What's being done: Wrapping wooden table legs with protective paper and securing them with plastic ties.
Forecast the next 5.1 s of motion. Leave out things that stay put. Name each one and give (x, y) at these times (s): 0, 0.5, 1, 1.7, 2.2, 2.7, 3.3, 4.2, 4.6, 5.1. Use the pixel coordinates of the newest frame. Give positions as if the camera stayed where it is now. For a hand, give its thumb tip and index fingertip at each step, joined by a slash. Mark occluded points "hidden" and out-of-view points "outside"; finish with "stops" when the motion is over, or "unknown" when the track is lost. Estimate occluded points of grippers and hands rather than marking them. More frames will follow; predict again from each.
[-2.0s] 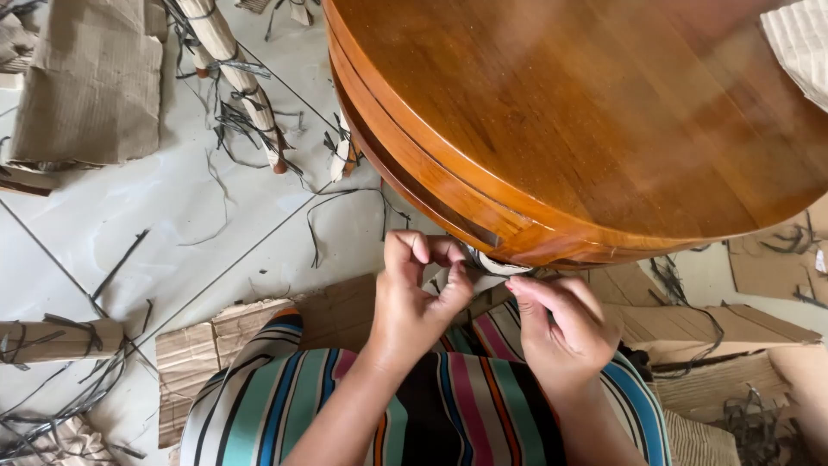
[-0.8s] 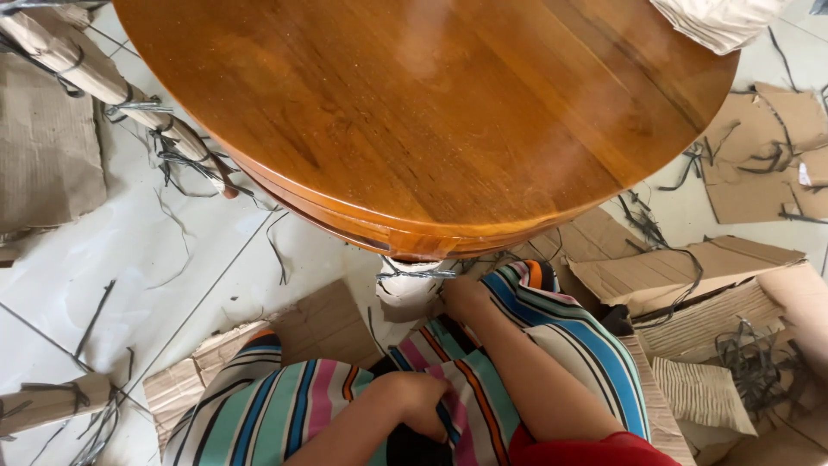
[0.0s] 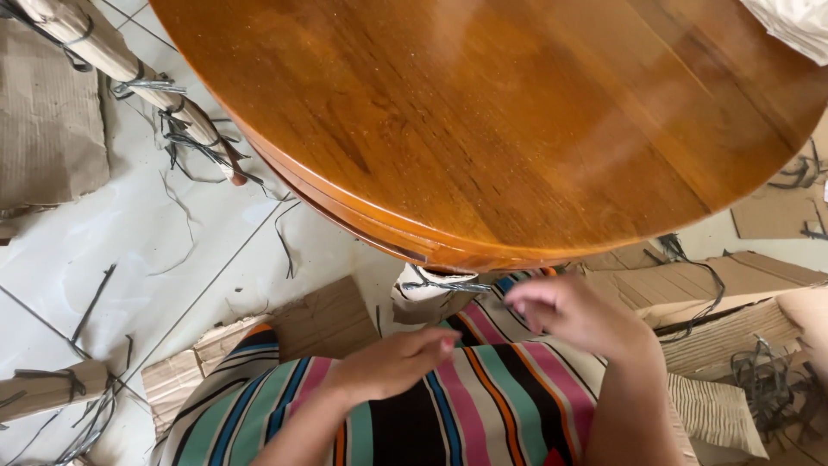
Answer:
dark plastic tie: hidden (454, 341) (471, 323) (410, 250) (402, 278) (433, 320) (424, 311) (414, 314) (411, 306) (400, 311)
left hand: (446, 342)/(453, 336) (440, 354)/(449, 371) (385, 325)/(398, 343) (396, 262)/(401, 239) (381, 299)/(383, 298) (415, 324)/(437, 311) (436, 313)/(435, 289) (379, 282)/(361, 253) (405, 294)/(425, 304) (361, 247)/(374, 259)
right hand: (524, 318)/(503, 304) (464, 359)/(464, 328) (552, 322)/(546, 317) (489, 245)/(497, 264) (506, 281)/(507, 285) (448, 338)/(442, 324) (448, 320)/(451, 312) (430, 326)/(422, 330) (428, 342)/(427, 308) (413, 372)/(402, 366)

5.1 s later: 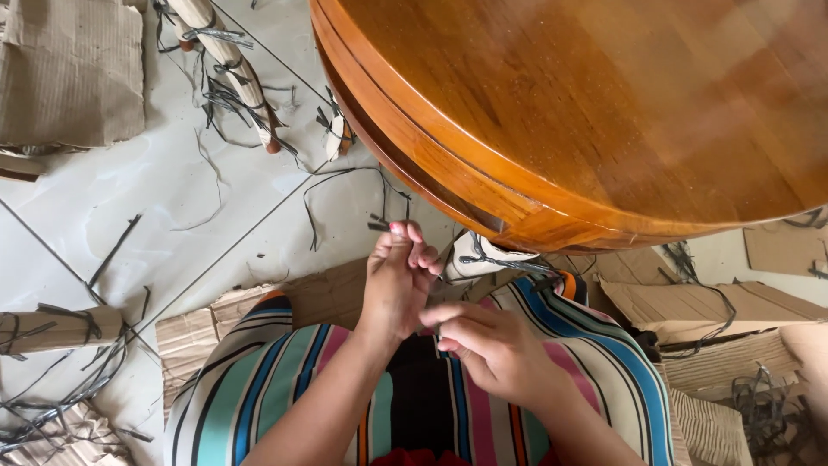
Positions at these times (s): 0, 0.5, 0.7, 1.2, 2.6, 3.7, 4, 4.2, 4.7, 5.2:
dark plastic tie: (437, 287) (439, 278) (464, 284) (451, 291) (458, 270) (458, 272) (457, 270) (457, 270) (457, 268) (461, 274)
left hand: (402, 225)/(415, 238) (396, 233)/(413, 232) (453, 272)/(451, 278) (452, 276)/(457, 273) (457, 287)/(457, 274) (449, 280)/(443, 281) (448, 283)/(444, 283) (448, 286)/(445, 282) (448, 285)/(442, 282) (449, 290)/(451, 273)
right hand: (447, 343)/(439, 335) (492, 306)/(499, 309) (470, 329)/(485, 328) (415, 348)/(425, 347) (459, 286)/(465, 269) (462, 286)/(468, 270) (464, 288)/(466, 270) (464, 287)/(465, 270) (464, 287)/(492, 270) (474, 286)/(502, 274)

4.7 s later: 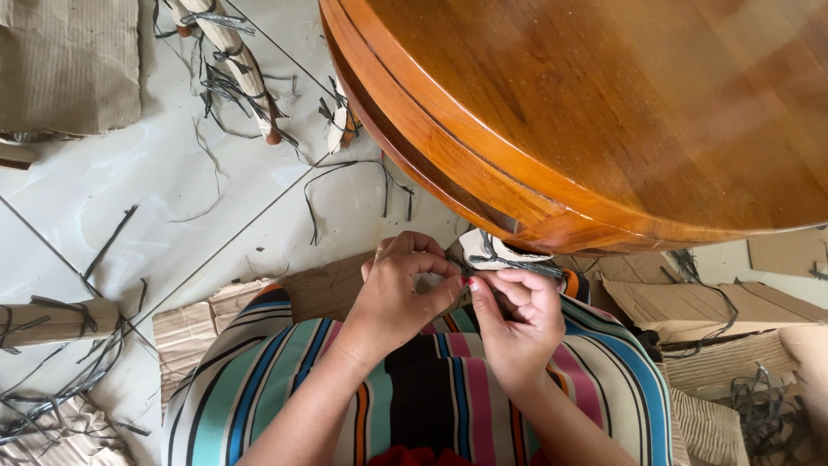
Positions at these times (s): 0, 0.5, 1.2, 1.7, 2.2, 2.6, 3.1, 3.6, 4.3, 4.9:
dark plastic tie: (466, 272) (471, 278) (470, 281) (468, 282) (478, 283) (479, 299) stops
dark plastic tie: hidden hidden hidden hidden hidden hidden hidden hidden (535, 261) (492, 343)
left hand: (456, 289)/(450, 285) (457, 294)/(460, 277) (460, 289)/(458, 283) (447, 280)/(444, 274) (447, 258)/(442, 250) (418, 296)/(418, 285) (404, 330)/(406, 321) (399, 329)/(404, 320) (409, 328)/(414, 311) (478, 333)/(495, 324)
right hand: (473, 292)/(503, 275) (483, 291)/(512, 279) (476, 287)/(497, 287) (488, 283)/(486, 292) (524, 297)/(496, 311) (560, 318)/(552, 300) (493, 285)/(488, 276) (505, 279)/(503, 268) (542, 281)/(545, 249) (520, 367)/(503, 356)

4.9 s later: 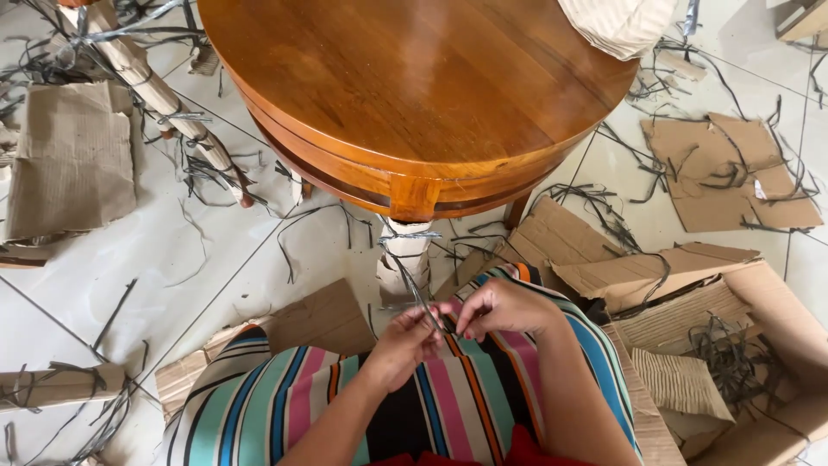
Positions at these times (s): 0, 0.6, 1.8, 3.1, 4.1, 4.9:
dark plastic tie: (448, 324) (394, 312) (383, 259) (397, 291) (395, 299) (392, 280)
left hand: (434, 318)/(448, 308) (422, 323)/(429, 316) (393, 259)/(381, 225) (385, 286)/(388, 290) (402, 290)/(411, 290) (393, 284)/(392, 282)
right hand: (474, 339)/(459, 333) (439, 336)/(425, 330) (453, 251)/(442, 242) (416, 299)/(413, 292) (391, 307)/(395, 307) (399, 288)/(396, 286)

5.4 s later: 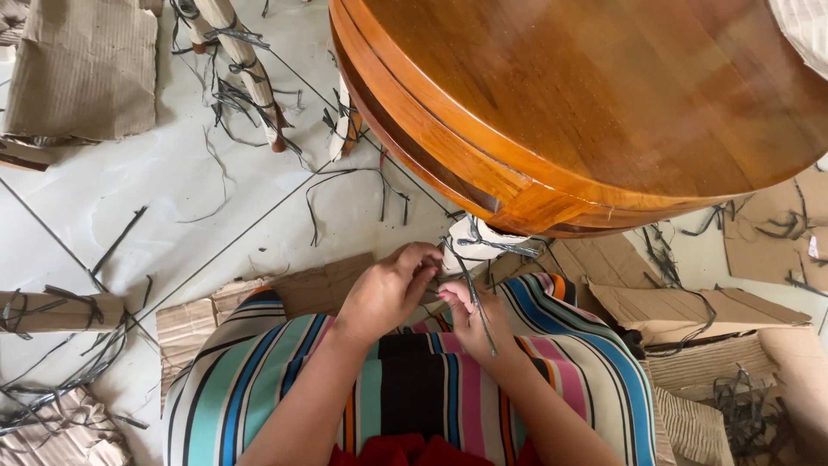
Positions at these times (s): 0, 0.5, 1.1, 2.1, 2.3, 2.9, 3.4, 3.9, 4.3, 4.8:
dark plastic tie: (437, 281) (434, 293) (434, 299) (432, 311) (425, 306) (435, 297) (443, 281) (442, 285) (436, 290) (419, 287)
left hand: (432, 272)/(433, 253) (430, 284)/(433, 285) (436, 292)/(428, 300) (434, 307)/(447, 301) (429, 305)/(451, 296) (442, 294)/(443, 295) (448, 277)/(442, 261) (437, 303)/(438, 275) (431, 295)/(439, 301) (395, 271)/(411, 276)
right hand: (443, 293)/(438, 288) (440, 303)/(435, 301) (443, 312)/(435, 316) (427, 324)/(442, 336) (428, 319)/(430, 297) (445, 294)/(447, 299) (455, 295)/(427, 289) (452, 289)/(446, 294) (441, 300)/(444, 297) (443, 299)/(444, 289)

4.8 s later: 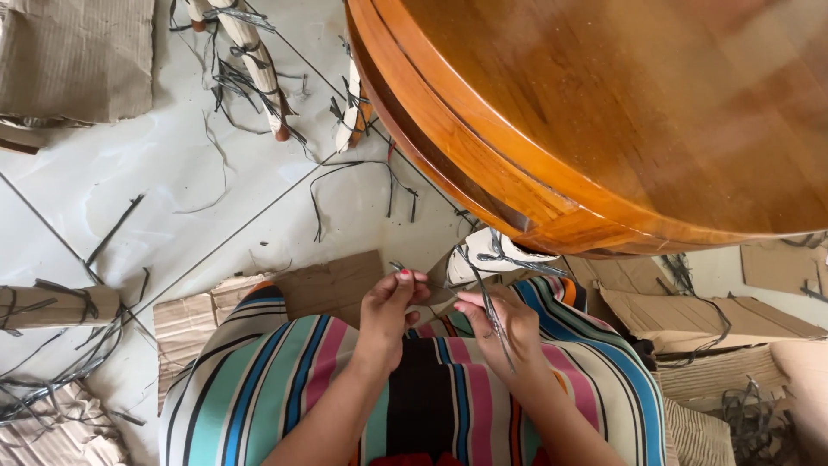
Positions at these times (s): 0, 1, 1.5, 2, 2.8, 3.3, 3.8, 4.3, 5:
dark plastic tie: (432, 291) (457, 292) (440, 300) (442, 297) (437, 287) (441, 283) (445, 285) (451, 287) (451, 284)
left hand: (407, 273)/(423, 279) (441, 286)/(444, 288) (445, 292)/(445, 280) (444, 293)/(448, 283) (437, 295)/(440, 280) (436, 285)/(438, 281) (437, 290)/(439, 285) (439, 292)/(448, 280) (438, 280)/(448, 273)
right hand: (458, 306)/(460, 295) (464, 305)/(463, 310) (445, 319)/(443, 306) (392, 381)/(391, 367) (442, 287)/(443, 290) (440, 291)/(448, 282) (443, 284)/(453, 282) (454, 285)/(469, 290) (458, 287)/(471, 294)

